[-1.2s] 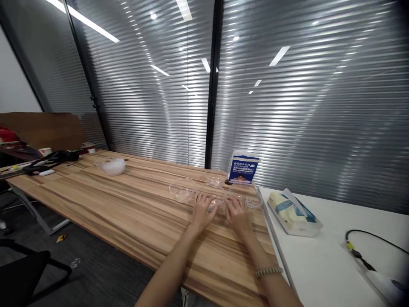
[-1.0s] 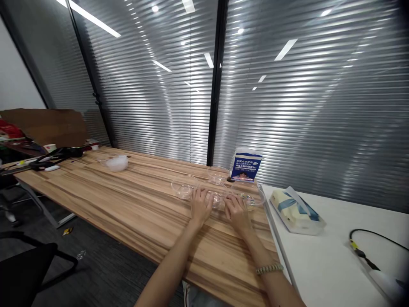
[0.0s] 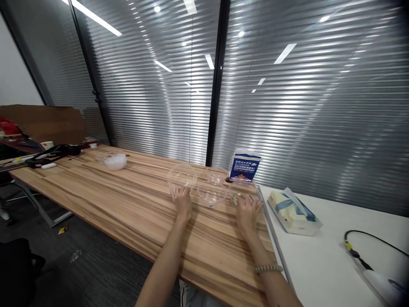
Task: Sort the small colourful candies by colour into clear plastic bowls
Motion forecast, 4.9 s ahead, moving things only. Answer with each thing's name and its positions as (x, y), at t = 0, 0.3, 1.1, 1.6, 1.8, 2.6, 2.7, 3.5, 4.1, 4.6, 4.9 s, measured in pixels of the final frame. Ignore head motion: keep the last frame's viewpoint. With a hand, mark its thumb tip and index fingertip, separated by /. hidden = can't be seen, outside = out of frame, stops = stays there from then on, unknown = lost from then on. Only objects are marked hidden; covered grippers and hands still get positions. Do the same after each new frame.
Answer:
clear plastic bowl of mixed colourful candies: (246, 198) (245, 193) (251, 188) (251, 188) (251, 190) (248, 195) stops
empty clear plastic bowl: (182, 179) (184, 177) (186, 176) (184, 176) (181, 183) (185, 186) (185, 186) (185, 187) (185, 186) (188, 187) (189, 187)
left hand: (189, 189)/(192, 191) (191, 189)/(194, 189) (193, 189)/(196, 189) (190, 188)/(193, 188) (189, 188)/(191, 189) (193, 189)/(192, 186) (193, 190)/(192, 187) (193, 191)/(194, 187) (196, 190)/(196, 186) (202, 191)/(201, 187) (198, 190)/(198, 186)
right hand: (240, 202)/(235, 199) (243, 203)/(237, 199) (246, 200)/(241, 199) (246, 201)/(241, 199) (247, 201)/(241, 199) (243, 201)/(241, 195) (243, 201)/(241, 195) (240, 199)/(236, 193) (239, 199)/(235, 194) (233, 200)/(229, 194) (228, 202)/(221, 197)

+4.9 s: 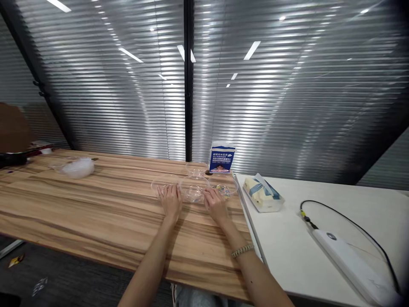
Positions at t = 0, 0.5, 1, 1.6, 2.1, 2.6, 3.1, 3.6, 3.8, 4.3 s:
right hand: (207, 196)/(201, 192) (206, 197)/(200, 190) (206, 197)/(200, 191) (205, 198)/(199, 190) (205, 196)/(200, 190) (200, 199)/(197, 199) (201, 199)/(197, 190) (202, 199)/(200, 188) stops

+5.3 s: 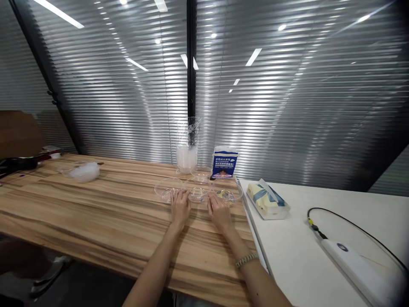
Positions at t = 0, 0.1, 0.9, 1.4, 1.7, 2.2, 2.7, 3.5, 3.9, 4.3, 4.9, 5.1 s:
left hand: (187, 198)/(192, 192) (187, 198)/(192, 192) (186, 199)/(191, 191) (186, 199)/(192, 192) (187, 198)/(192, 191) (188, 197)/(192, 192) (189, 197)/(193, 191) (199, 199)/(205, 194) (196, 199)/(201, 196) (196, 200)/(200, 195) (199, 201)/(203, 196) (200, 201)/(204, 197)
right hand: (210, 201)/(206, 193) (210, 201)/(207, 194) (210, 203)/(208, 193) (210, 203)/(208, 191) (211, 201)/(212, 187) (223, 198)/(226, 191) (224, 199)/(227, 192) unknown

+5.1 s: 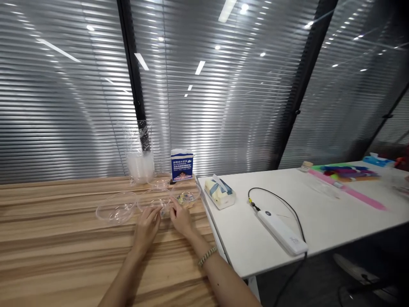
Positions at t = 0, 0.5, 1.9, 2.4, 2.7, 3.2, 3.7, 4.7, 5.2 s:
clear plastic bowl of mixed colourful candies: (187, 197) (187, 197) (189, 182) (157, 196) (157, 197) (160, 205) (160, 204) (142, 198) (156, 200)
clear plastic bowl with a few candies: (155, 206) (157, 210) (164, 204) hidden hidden hidden hidden (166, 205) (166, 205)
left hand: (160, 214)/(164, 208) (154, 214)/(160, 208) (159, 215)/(160, 204) (140, 205)/(144, 194) (145, 204)/(147, 194) (144, 206)/(149, 199) (143, 207)/(149, 200) (125, 207)/(131, 200) (140, 204)/(147, 198)
right hand: (173, 209)/(169, 198) (172, 210)/(168, 201) (185, 200)/(181, 198) (175, 207)/(164, 210) (181, 203)/(167, 197) (163, 191)/(160, 193) (159, 197)/(159, 196) (172, 182)/(169, 182) (160, 187)/(152, 189)

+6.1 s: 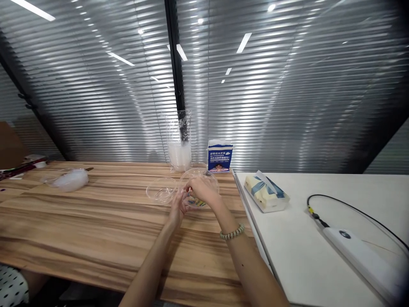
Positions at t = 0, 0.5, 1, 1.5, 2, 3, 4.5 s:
clear plastic bowl of mixed colourful candies: (199, 189) (195, 189) (192, 187) (181, 184) (188, 188) hidden (192, 187)
left hand: (184, 190)/(189, 185) (182, 190)/(186, 185) (179, 188)/(182, 184) (168, 188)/(170, 184) (176, 189)/(178, 185) unknown
right hand: (193, 192)/(188, 191) (194, 185)/(191, 186) (198, 178)/(190, 174) (211, 167)/(207, 167) (195, 174)/(190, 174) (193, 196)/(192, 193) (196, 175)/(193, 176)

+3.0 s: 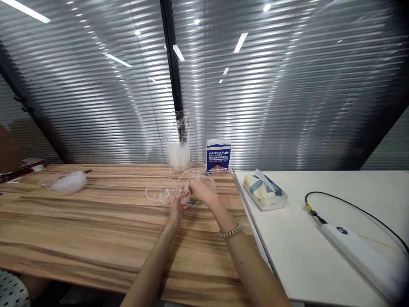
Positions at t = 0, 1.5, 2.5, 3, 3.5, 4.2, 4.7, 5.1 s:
clear plastic bowl of mixed colourful candies: hidden (191, 187) (186, 180) (184, 180) (181, 180) (181, 179) (185, 180) (185, 181)
right hand: (193, 197)/(192, 193) (195, 175)/(192, 176) (197, 178)/(197, 177) (196, 175)/(195, 175) (203, 166)/(200, 167) (195, 176)/(192, 176) (194, 179)/(194, 176) (195, 182)/(193, 178)

